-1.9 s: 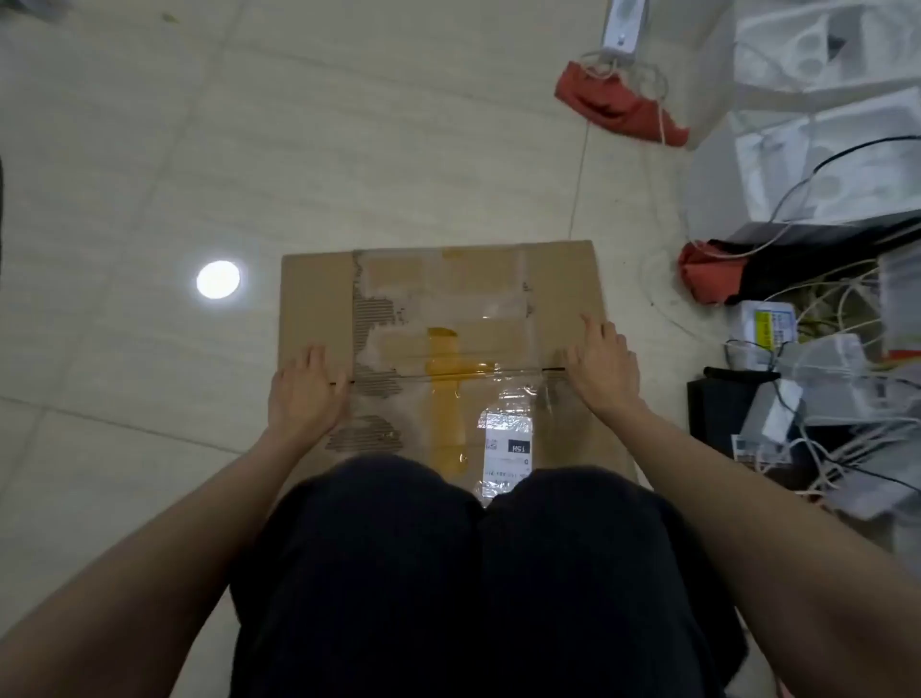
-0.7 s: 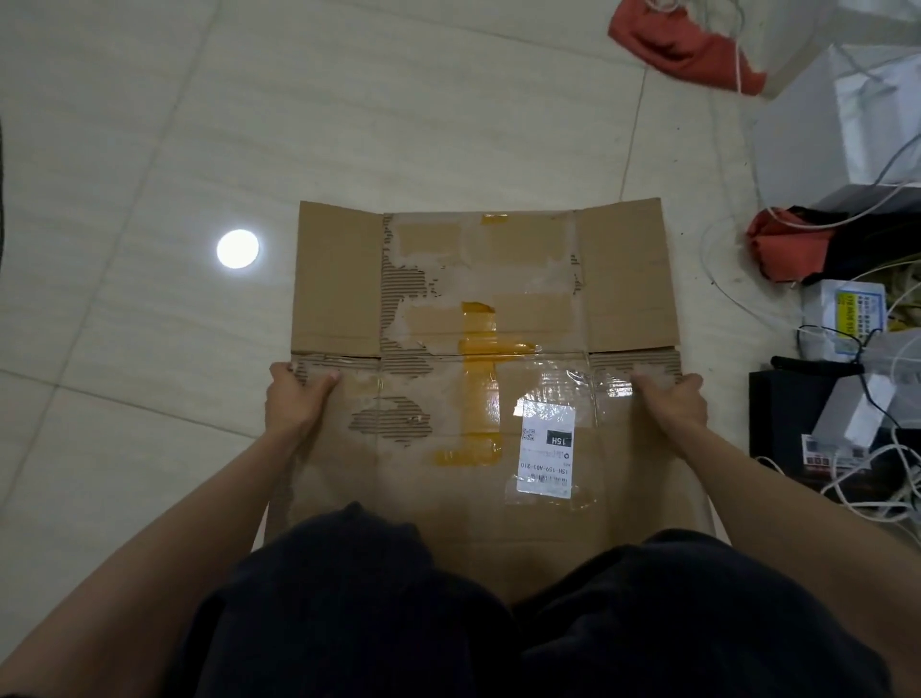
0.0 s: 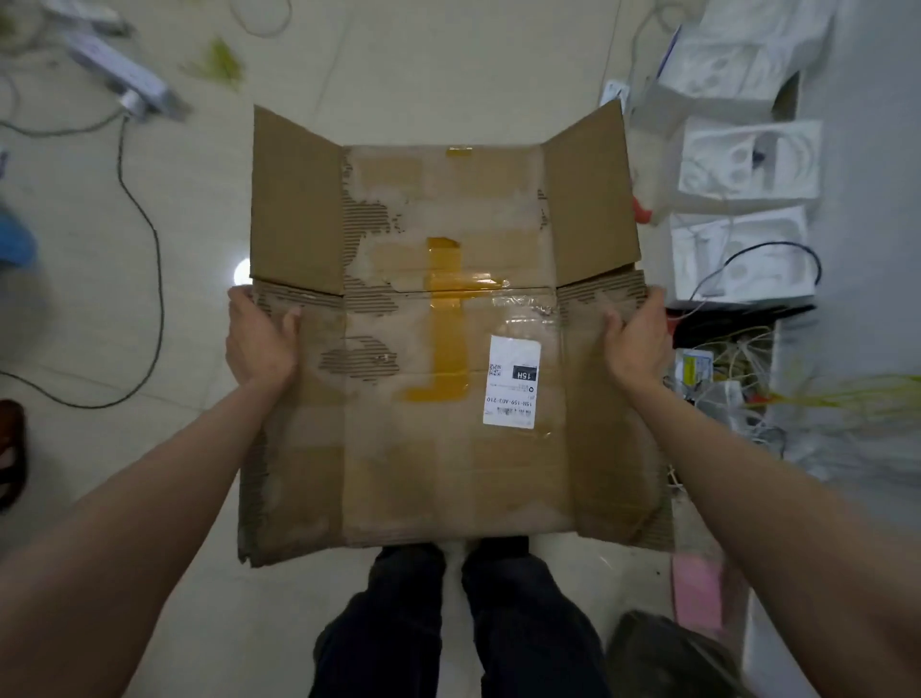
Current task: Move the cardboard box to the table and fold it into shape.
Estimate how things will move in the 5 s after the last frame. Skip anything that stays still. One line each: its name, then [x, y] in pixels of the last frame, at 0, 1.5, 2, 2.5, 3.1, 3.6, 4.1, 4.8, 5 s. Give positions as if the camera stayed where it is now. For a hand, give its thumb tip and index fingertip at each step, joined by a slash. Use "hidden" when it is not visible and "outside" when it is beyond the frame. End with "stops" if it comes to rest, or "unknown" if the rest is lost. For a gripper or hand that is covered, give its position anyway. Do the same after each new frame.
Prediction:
brown cardboard box with shipping labels: [453, 353] hidden hidden hidden outside outside outside outside outside

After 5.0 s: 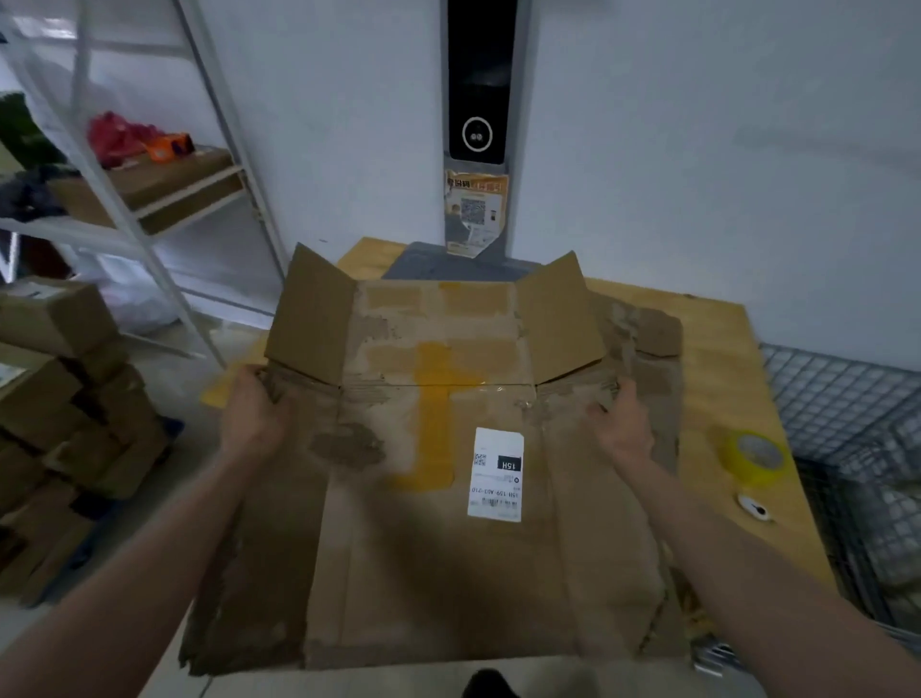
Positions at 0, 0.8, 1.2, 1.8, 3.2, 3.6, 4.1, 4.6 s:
brown cardboard box with shipping labels: [439, 468] [522, 355] [523, 354] [523, 363] [523, 342] [538, 303] [534, 202] [593, 205]
left hand: [289, 394]/[265, 381] [436, 294]/[421, 284] [446, 309]/[430, 302] [443, 323]/[427, 318] [575, 359]/[570, 364] [547, 247]/[546, 247] [506, 113]/[501, 111] [521, 87]/[514, 88]
right hand: [595, 404]/[617, 387] [637, 338]/[656, 335] [624, 345]/[647, 348] [621, 367]/[638, 376] [611, 345]/[618, 357] [622, 266]/[622, 270] [649, 174]/[641, 166] [752, 145]/[750, 154]

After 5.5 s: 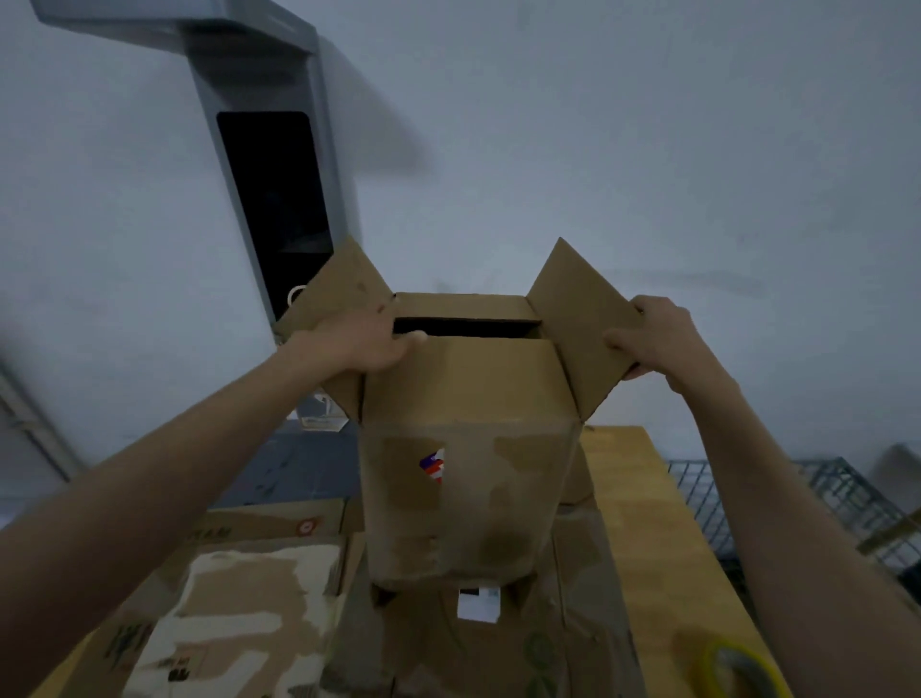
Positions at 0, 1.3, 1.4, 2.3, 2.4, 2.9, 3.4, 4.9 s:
brown cardboard box with shipping labels: [468, 432] [463, 431] [462, 433] [465, 426] [473, 412] [489, 447] [520, 452] [503, 509]
left hand: [422, 330]/[390, 314] [406, 307]/[378, 256] [380, 281]/[344, 235] [429, 350]/[410, 345] [429, 329]/[414, 330] [452, 372]/[427, 362] [488, 373]/[463, 362] [477, 448]/[434, 411]
right hand: [612, 335]/[614, 326] [503, 361]/[519, 342] [503, 363]/[519, 343] [526, 360]/[530, 351] [542, 339]/[539, 335] [556, 380]/[555, 373] [595, 392]/[593, 385] [564, 454]/[584, 440]

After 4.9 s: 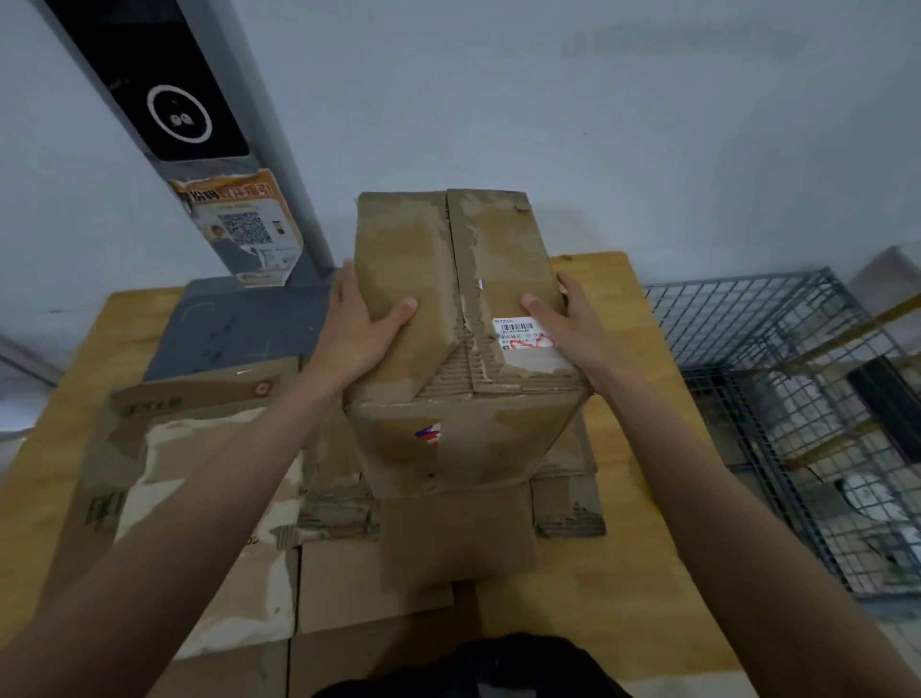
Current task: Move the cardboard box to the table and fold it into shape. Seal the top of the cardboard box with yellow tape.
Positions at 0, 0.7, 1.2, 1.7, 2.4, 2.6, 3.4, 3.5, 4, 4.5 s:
brown cardboard box with shipping labels: [458, 360] [445, 350] [441, 346] [453, 363] [462, 364] stops
yellow tape roll: hidden [693, 484] [676, 430] [518, 215] [471, 220] [473, 216] [483, 173] [486, 204] [470, 201] [465, 205]
left hand: [414, 296]/[358, 254] [533, 332]/[522, 277] [541, 334]/[531, 279] [493, 302]/[484, 261] [479, 200]/[502, 192] [483, 201]/[496, 198] [452, 107]/[456, 113] [444, 103]/[450, 107] [456, 161]/[459, 159] [447, 179]/[450, 178]
right hand: [525, 295]/[551, 274] [688, 505]/[681, 515] [680, 443]/[678, 437] [526, 239]/[522, 233] [493, 242]/[487, 239] [495, 241]/[484, 230] [477, 164]/[478, 196] [484, 177]/[478, 211] [461, 170]/[450, 194] [461, 179]/[446, 193]

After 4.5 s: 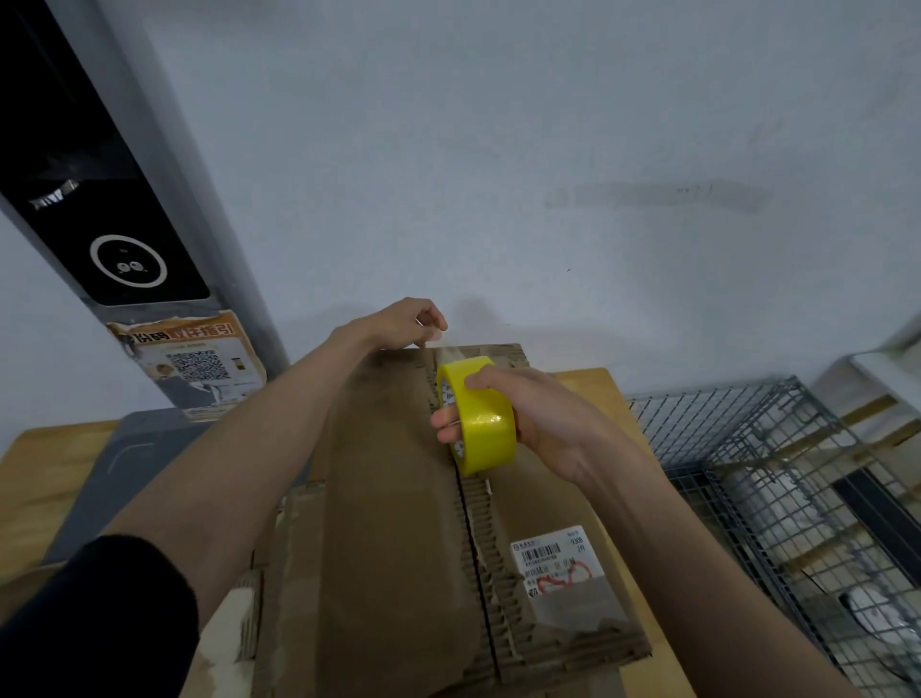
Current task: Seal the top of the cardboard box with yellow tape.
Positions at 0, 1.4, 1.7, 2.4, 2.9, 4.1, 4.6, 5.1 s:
brown cardboard box with shipping labels: [460, 540] [473, 544] [462, 545] [450, 551] [448, 559] [445, 553] [448, 567] [448, 589]
yellow tape roll: [476, 414] [480, 472] [470, 478] [468, 482] [498, 581] [484, 625] outside outside
left hand: [436, 332]/[439, 329] [449, 352]/[454, 348] [415, 357]/[451, 350] [414, 421]/[455, 386] [448, 390]/[458, 390] [491, 481]/[484, 414] [503, 511]/[485, 418] [513, 558]/[508, 477]
right hand: [469, 383]/[450, 391] [479, 426]/[459, 442] [466, 418]/[449, 441] [465, 491]/[448, 492] [495, 520]/[493, 531] [496, 602]/[469, 618] outside outside

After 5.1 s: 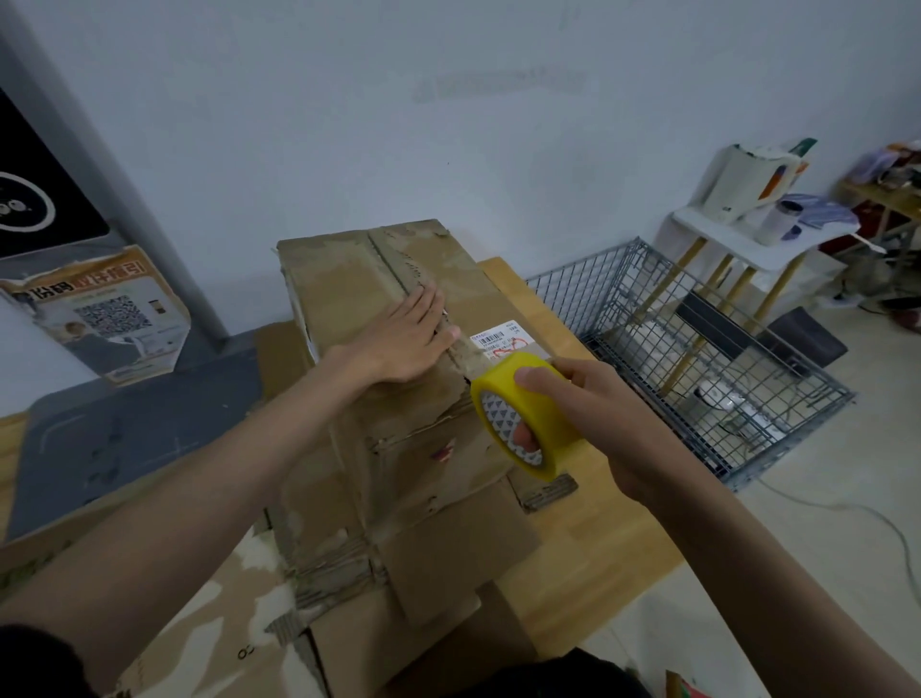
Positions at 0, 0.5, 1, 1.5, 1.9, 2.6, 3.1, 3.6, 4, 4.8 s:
brown cardboard box with shipping labels: [417, 381] [419, 386] [421, 376] [446, 372] [448, 371] [451, 363] stops
yellow tape roll: [527, 416] [530, 466] [503, 485] [529, 471] [529, 471] [533, 472] [534, 480] [535, 478] [531, 478] [619, 485]
small white box cutter: hidden [659, 477] [659, 477] [659, 477] [646, 457] [617, 411] [542, 409] [533, 417] [549, 406] hidden
left hand: [457, 327]/[440, 288] [479, 367]/[447, 298] [475, 361]/[445, 294] [519, 395]/[484, 327] [510, 400]/[481, 340] [508, 449]/[511, 471] [519, 455]/[526, 465] [522, 452]/[522, 472] [520, 449]/[517, 478] [605, 477]/[605, 503]
right hand: [519, 370]/[511, 382] [520, 418]/[518, 430] [507, 467]/[498, 471] [575, 429]/[548, 433] [653, 484]/[637, 466] [587, 414]/[584, 402] [511, 422]/[501, 405] [510, 430]/[495, 418] [536, 414]/[523, 410] [622, 504]/[618, 493]

